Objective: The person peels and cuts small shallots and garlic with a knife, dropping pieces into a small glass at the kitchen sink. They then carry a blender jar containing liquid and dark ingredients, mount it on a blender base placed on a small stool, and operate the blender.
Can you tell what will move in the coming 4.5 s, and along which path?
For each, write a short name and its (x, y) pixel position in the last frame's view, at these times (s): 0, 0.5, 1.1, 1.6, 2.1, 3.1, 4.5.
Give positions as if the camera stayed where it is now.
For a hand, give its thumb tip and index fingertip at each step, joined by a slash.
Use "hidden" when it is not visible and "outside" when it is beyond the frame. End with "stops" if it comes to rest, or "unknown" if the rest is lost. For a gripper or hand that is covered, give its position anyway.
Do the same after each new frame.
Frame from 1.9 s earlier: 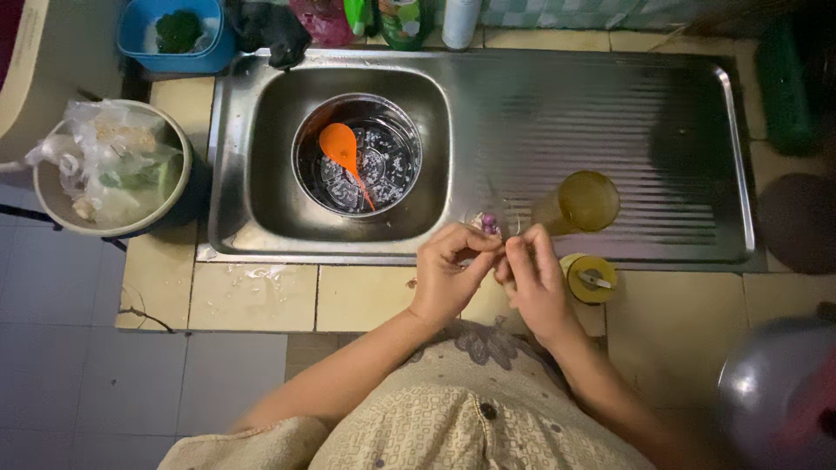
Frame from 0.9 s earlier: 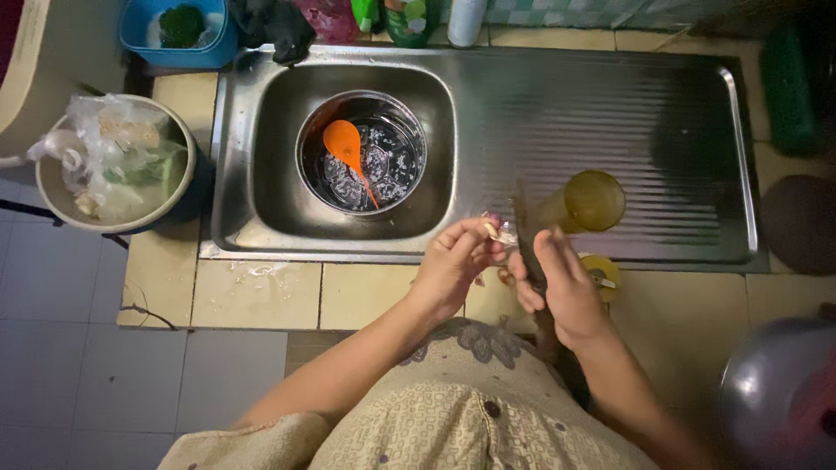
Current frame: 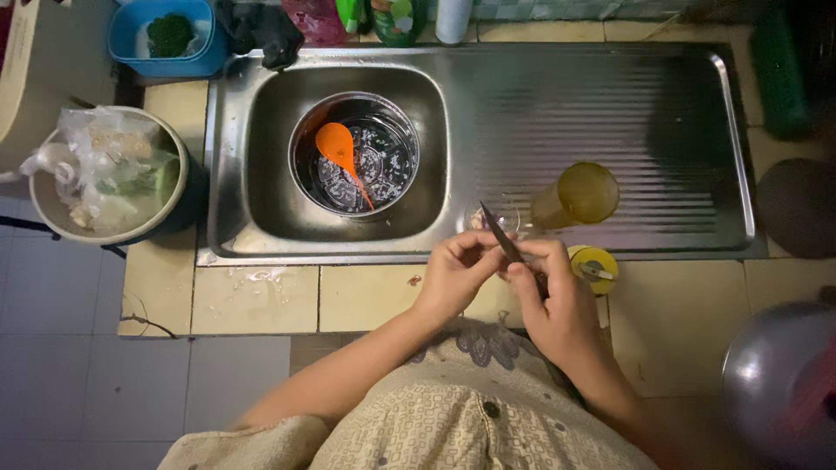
kitchen knife: (511, 251) (515, 250) (521, 250) (536, 249) (522, 249) (533, 253) (537, 249)
garlic clove: (502, 249) (507, 250) (513, 251) (515, 245) (512, 248) (511, 237) (517, 236)
right hand: (516, 268)/(524, 250) (519, 266)/(524, 250) (527, 270)/(534, 252) (544, 260)/(530, 252) (527, 265)/(528, 247) (544, 265)/(533, 251) (537, 260)/(535, 241)

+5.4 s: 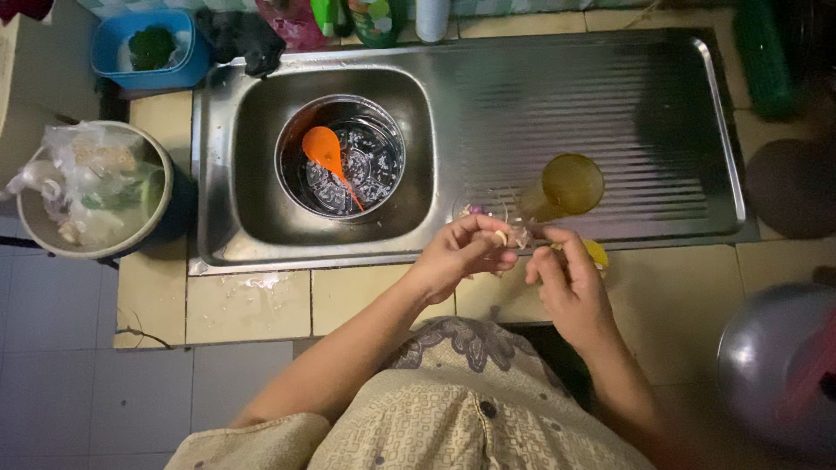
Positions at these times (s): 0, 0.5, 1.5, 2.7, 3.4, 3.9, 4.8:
kitchen knife: (536, 239) (531, 243) (531, 246) (532, 235) (497, 248) (495, 243) (507, 249)
garlic clove: hidden hidden hidden (500, 242) (486, 251) (486, 247) (497, 248)
left hand: (497, 236)/(506, 231) (475, 210)/(476, 200) (483, 215)/(476, 211) (469, 223)/(492, 227) (478, 238)/(484, 234) (480, 233)/(480, 234) (494, 247)/(499, 247)
right hand: (539, 252)/(533, 239) (535, 256)/(523, 253) (513, 254)/(524, 257) (500, 255)/(507, 240) (499, 259)/(504, 221) (495, 252)/(498, 224) (509, 245)/(517, 250)

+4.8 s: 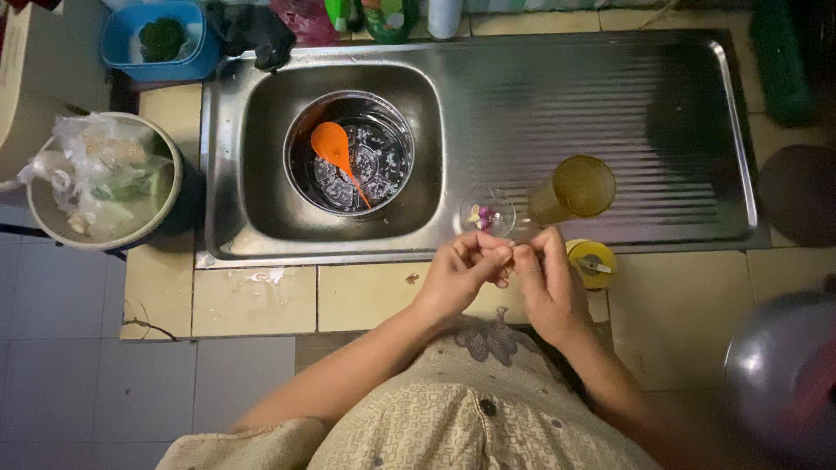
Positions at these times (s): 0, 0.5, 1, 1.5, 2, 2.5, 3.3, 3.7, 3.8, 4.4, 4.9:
kitchen knife: (519, 251) (518, 247) (488, 256) (476, 254) (485, 257) (493, 257) (528, 256) (539, 252) (539, 252) (532, 250) (494, 249)
garlic clove: (508, 249) (500, 252) (466, 244) (468, 247) (474, 247) (470, 249) (470, 220) hidden hidden hidden hidden
garlic clove: hidden hidden hidden hidden hidden hidden hidden hidden hidden (470, 231) (481, 247)
left hand: (505, 249)/(510, 249) (501, 264)/(509, 245) (468, 257)/(479, 229) (468, 254)/(471, 229) (477, 258)/(478, 236) (466, 249)/(471, 232) (480, 222)/(478, 213) (483, 217)/(490, 199) (479, 217)/(489, 199) (461, 228)/(474, 217) (480, 241)/(476, 242)
right hand: (521, 247)/(529, 252) (528, 249)/(529, 262) (496, 270)/(499, 261) (485, 270)/(486, 251) (495, 268)/(491, 245) (501, 265)/(491, 260) (537, 254)/(526, 263) (521, 266)/(518, 269) (518, 270)/(518, 271) (517, 256)/(531, 248) (496, 258)/(496, 229)

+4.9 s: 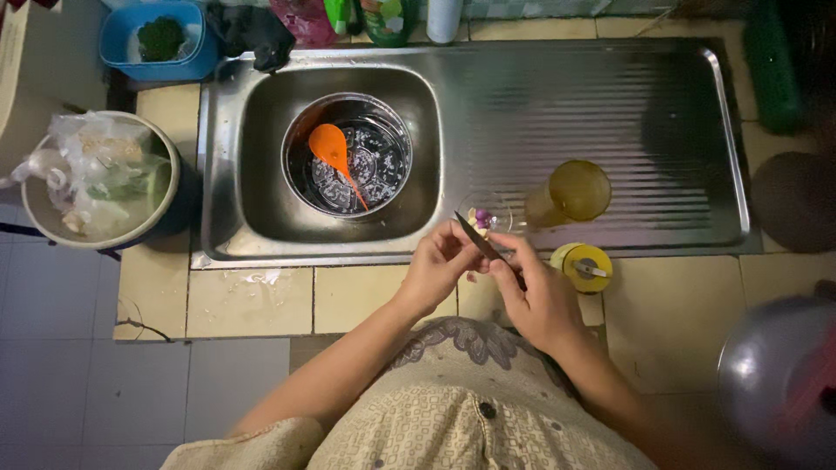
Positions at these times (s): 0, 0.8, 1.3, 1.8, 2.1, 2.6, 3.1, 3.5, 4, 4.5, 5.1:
kitchen knife: (491, 252) (504, 252) (515, 260) (540, 247) (510, 258) (510, 253) (517, 254) (515, 255) (534, 259) (523, 259) (515, 255)
garlic clove: (478, 251) (498, 257) (503, 258) (500, 260) (501, 252) stops
left hand: (478, 245)/(474, 245) (497, 255)/(489, 254) (495, 259)/(497, 251) (494, 269)/(497, 255) (495, 256)/(492, 244) (497, 253)/(495, 243) (500, 253)/(498, 248) (500, 260)/(498, 252) (495, 256)/(499, 239) stops
right hand: (493, 261)/(494, 233) (511, 256)/(510, 265) (524, 252)/(518, 268) (549, 243)/(543, 254) (517, 273)/(515, 254) (515, 267)/(510, 249) (519, 266)/(513, 245) (520, 265)/(515, 252) (542, 262)/(531, 258) (523, 278)/(528, 259) (521, 271)/(521, 253)

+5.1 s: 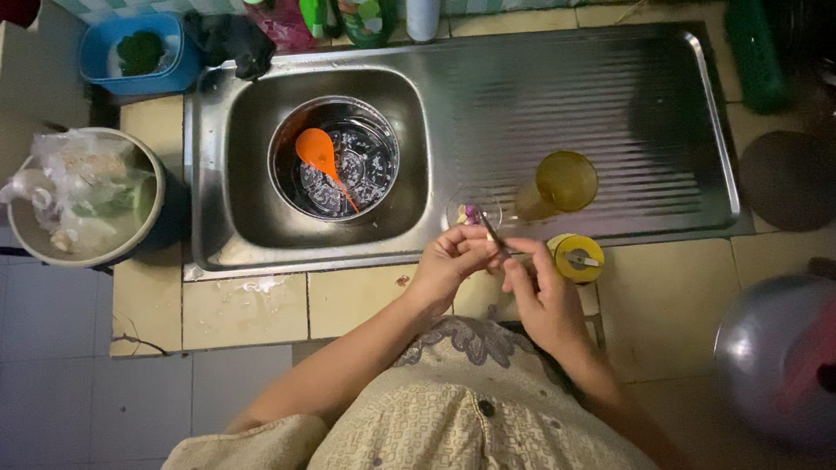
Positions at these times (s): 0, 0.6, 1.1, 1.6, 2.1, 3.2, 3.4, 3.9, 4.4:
kitchen knife: (503, 249) (501, 251) (515, 251) (505, 251) (499, 251) (511, 251) (505, 252) (524, 245) (520, 248)
right hand: (510, 265)/(509, 246) (508, 267)/(506, 252) (521, 261)/(515, 253) (507, 269)/(508, 246) (505, 270)/(504, 252) (515, 272)/(516, 247) (512, 272)/(512, 250) (533, 264)/(527, 248) (525, 269)/(519, 246)

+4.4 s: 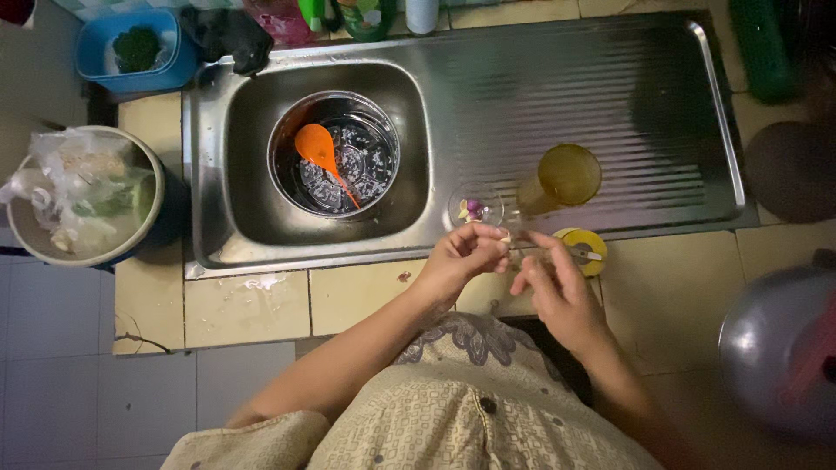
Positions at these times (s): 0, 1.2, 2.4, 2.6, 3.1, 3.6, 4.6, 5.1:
kitchen knife: (522, 243) (541, 246) (539, 239) (534, 233) (514, 236) (499, 242) (528, 253) (525, 248)
garlic clove: hidden hidden (485, 209) (495, 229) (497, 231) (492, 244) (506, 249) (508, 240)
left hand: (495, 246)/(501, 237) (467, 216)/(465, 211) (478, 214)/(472, 201) (497, 232)/(488, 221) (490, 233)/(495, 228) (488, 241)/(487, 241) (503, 260)/(505, 241) (501, 242)/(508, 231)
right hand: (528, 264)/(522, 240) (521, 256)/(522, 259) (515, 245)/(515, 238) (506, 235)/(513, 230) (515, 245)/(509, 229) (504, 253)/(507, 236) (540, 236)/(521, 259) (535, 232)/(522, 250)

